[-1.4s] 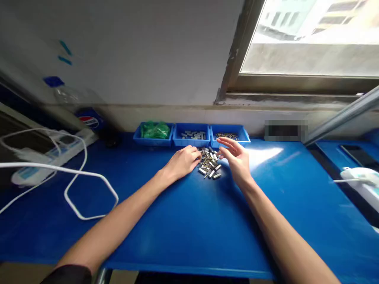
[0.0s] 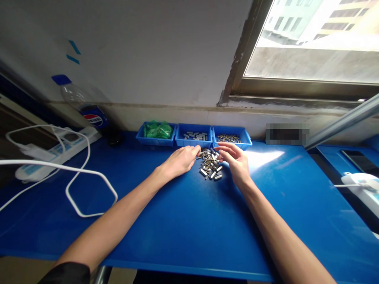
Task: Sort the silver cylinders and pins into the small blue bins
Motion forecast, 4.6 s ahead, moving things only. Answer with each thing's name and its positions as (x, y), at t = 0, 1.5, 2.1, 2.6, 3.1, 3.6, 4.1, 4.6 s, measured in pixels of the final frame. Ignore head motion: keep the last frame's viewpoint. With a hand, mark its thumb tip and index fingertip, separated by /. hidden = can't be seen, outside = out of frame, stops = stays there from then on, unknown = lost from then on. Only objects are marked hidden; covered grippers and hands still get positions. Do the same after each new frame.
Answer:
left hand: (193, 158)/(198, 159) (205, 156)/(205, 151) (200, 158)/(199, 158) (207, 155)/(208, 150) (206, 155)/(202, 155) (198, 158)/(197, 159) (204, 154)/(200, 150) (205, 157)/(203, 157)
right hand: (220, 150)/(218, 144) (212, 153)/(212, 152) (218, 149)/(219, 140) (212, 154)/(212, 151) (212, 153)/(211, 152) (222, 148)/(222, 140) (216, 151)/(215, 146) (209, 158)/(206, 155)

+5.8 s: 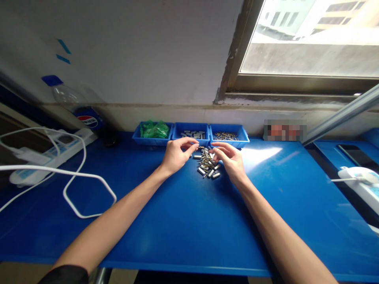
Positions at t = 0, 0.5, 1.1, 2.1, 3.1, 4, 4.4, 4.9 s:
left hand: (200, 145)/(199, 144) (202, 150)/(203, 148) (194, 154)/(203, 151) (207, 151)/(201, 149) (195, 157)/(207, 155) (200, 156)/(202, 158) (197, 155)/(202, 154) (198, 153)/(200, 152)
right hand: (213, 148)/(211, 145) (209, 152)/(207, 150) (217, 148)/(217, 139) (212, 150)/(210, 145) (220, 146)/(223, 134) (219, 148)/(219, 140) (220, 149)/(218, 141) (208, 154)/(208, 147)

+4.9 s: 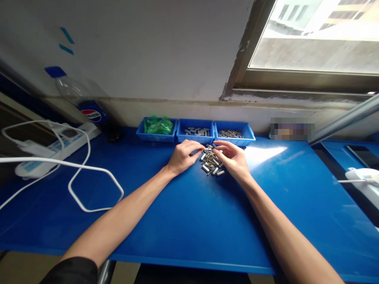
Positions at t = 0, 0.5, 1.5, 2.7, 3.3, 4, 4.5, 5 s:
left hand: (203, 150)/(205, 150) (200, 151)/(207, 148) (205, 152)/(205, 145) (204, 154)/(209, 153) (202, 151)/(204, 140) (199, 154)/(210, 141) (201, 150)/(207, 144) (204, 153)/(207, 152)
right hand: (213, 151)/(213, 144) (226, 144)/(230, 132) (213, 152)/(211, 147) (225, 146)/(227, 136) (218, 148)/(217, 144) (226, 143)/(227, 135) (225, 145)/(226, 136) (225, 145)/(225, 138)

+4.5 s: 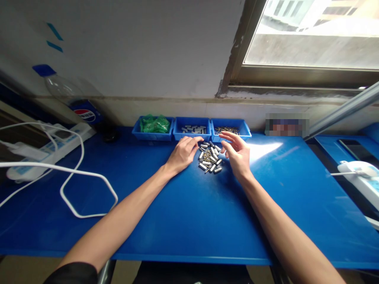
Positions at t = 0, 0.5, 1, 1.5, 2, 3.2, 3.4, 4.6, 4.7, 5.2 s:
left hand: (198, 148)/(204, 141) (201, 151)/(204, 149) (200, 150)/(201, 150) (201, 148)/(201, 145) (203, 151)/(202, 146) (204, 150)/(200, 148) (206, 152)/(200, 148) (194, 151)/(197, 151) (199, 150)/(200, 149) (203, 143)/(199, 139)
right hand: (221, 142)/(222, 133) (221, 142)/(221, 135) (221, 142)/(221, 136) (208, 151)/(207, 146) (208, 150)/(207, 149) (210, 150)/(209, 145) (209, 150)/(208, 148) (215, 146)/(212, 145) (214, 146)/(212, 145) (210, 148)/(208, 147)

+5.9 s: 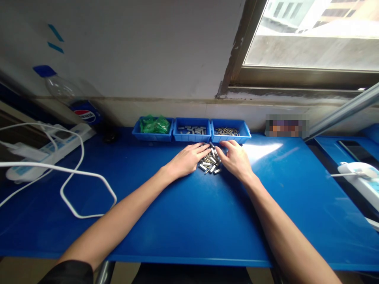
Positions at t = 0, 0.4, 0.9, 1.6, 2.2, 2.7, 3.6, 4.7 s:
silver cylinder: hidden hidden hidden (206, 149) (196, 133) hidden hidden hidden
left hand: (198, 158)/(212, 152) (196, 152)/(205, 148) (197, 152)/(202, 144) (207, 151)/(203, 145) (197, 136)/(196, 133) (196, 151)/(202, 149) (206, 148)/(205, 144) (192, 151)/(202, 148)
right hand: (217, 148)/(218, 145) (215, 151)/(213, 149) (218, 147)/(215, 147) (208, 154)/(206, 149) (216, 145)/(215, 139) (218, 145)/(217, 140) (212, 149)/(211, 147) (219, 144)/(219, 136)

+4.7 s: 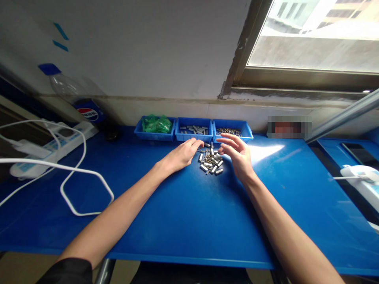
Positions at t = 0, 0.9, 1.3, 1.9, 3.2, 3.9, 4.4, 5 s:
left hand: (193, 151)/(204, 148) (205, 151)/(208, 145) (199, 154)/(200, 155) (206, 149)/(205, 145) (198, 152)/(201, 153) (194, 151)/(204, 150) (202, 148)/(211, 137) (190, 154)/(194, 154)
right hand: (221, 144)/(221, 136) (211, 152)/(209, 149) (224, 143)/(228, 130) (218, 146)/(218, 140) (223, 144)/(224, 133) (221, 146)/(221, 137) (212, 150)/(212, 145) (227, 139)/(228, 132)

